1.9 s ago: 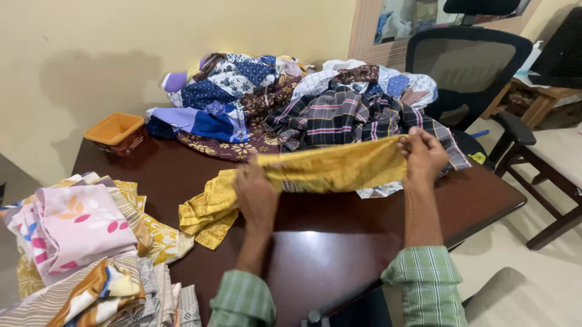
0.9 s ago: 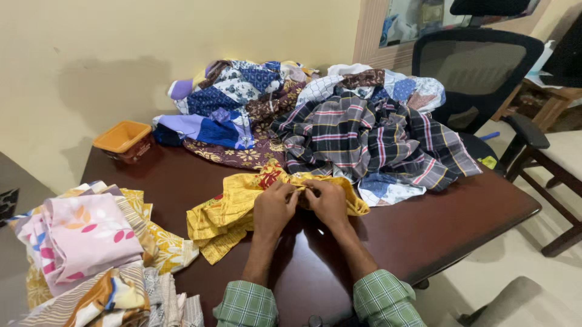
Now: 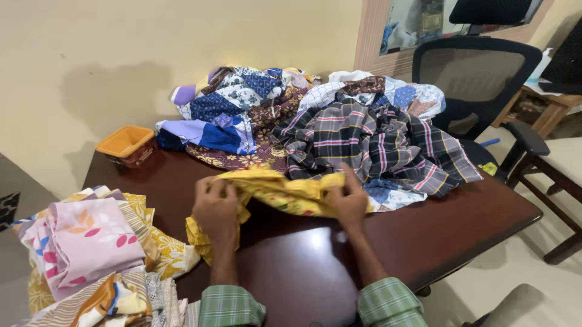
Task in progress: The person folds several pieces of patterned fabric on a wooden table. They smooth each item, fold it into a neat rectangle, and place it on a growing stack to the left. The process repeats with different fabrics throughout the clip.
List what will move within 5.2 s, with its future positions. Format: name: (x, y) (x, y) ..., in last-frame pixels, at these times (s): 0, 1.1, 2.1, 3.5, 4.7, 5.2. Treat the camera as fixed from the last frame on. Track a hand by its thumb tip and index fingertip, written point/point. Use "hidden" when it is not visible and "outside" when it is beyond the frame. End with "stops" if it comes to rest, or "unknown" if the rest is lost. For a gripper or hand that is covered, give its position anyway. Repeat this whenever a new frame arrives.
yellow fabric with red flowers: (271, 191) (303, 191) (294, 205) (330, 191) (336, 189) (338, 191)
left hand: (228, 185)/(224, 183) (248, 185)/(245, 180) (256, 192)/(253, 186) (363, 251)/(348, 225) (320, 233)/(320, 217) (331, 247)/(325, 244)
right hand: (335, 183)/(343, 161) (412, 163)/(412, 152) (332, 166)/(330, 157) (372, 152)/(375, 144) (381, 154)/(384, 145) (384, 153)/(386, 144)

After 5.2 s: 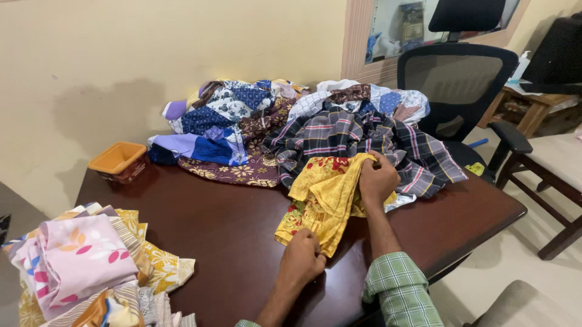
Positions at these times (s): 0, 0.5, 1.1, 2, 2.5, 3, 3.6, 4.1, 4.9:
yellow fabric with red flowers: (327, 200) (328, 187) (311, 211) (310, 181) (306, 184) (275, 195) (268, 217) (267, 218) (284, 215)
left hand: (323, 257)/(317, 254) (250, 210)/(246, 212) (152, 201)/(147, 198) (174, 230)/(171, 228) (334, 232)/(314, 211) (360, 247)/(338, 223) (342, 242)/(337, 224) (324, 236)/(328, 210) (255, 226)/(250, 231)
right hand: (370, 160)/(372, 152) (384, 157)/(385, 147) (487, 149)/(488, 142) (433, 193)/(432, 189) (429, 179)/(428, 178) (251, 194)/(249, 196) (332, 194)/(329, 189) (331, 220)/(334, 205) (353, 211)/(354, 203)

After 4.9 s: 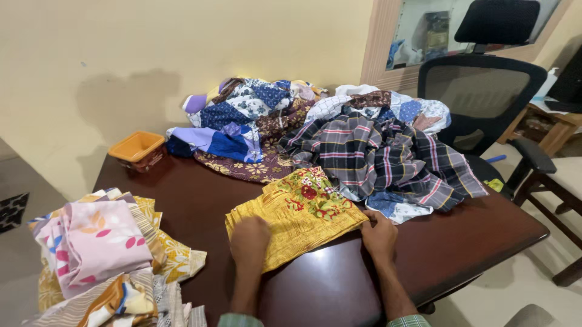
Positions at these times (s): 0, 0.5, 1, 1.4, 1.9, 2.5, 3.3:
yellow fabric with red flowers: (296, 216) (291, 222) (290, 220) (282, 216) (279, 220) (274, 227) (281, 256)
left hand: (267, 225)/(261, 230) (234, 207)/(228, 209) (239, 205)/(234, 210) (230, 196)/(218, 185) (232, 214)/(220, 210) (305, 230)/(307, 208) (258, 223)/(233, 205)
right hand: (365, 218)/(367, 210) (364, 220)/(365, 213) (359, 223)/(362, 213) (354, 224)/(356, 214) (348, 228)/(349, 217) (342, 237)/(344, 227) (331, 241)/(337, 229)

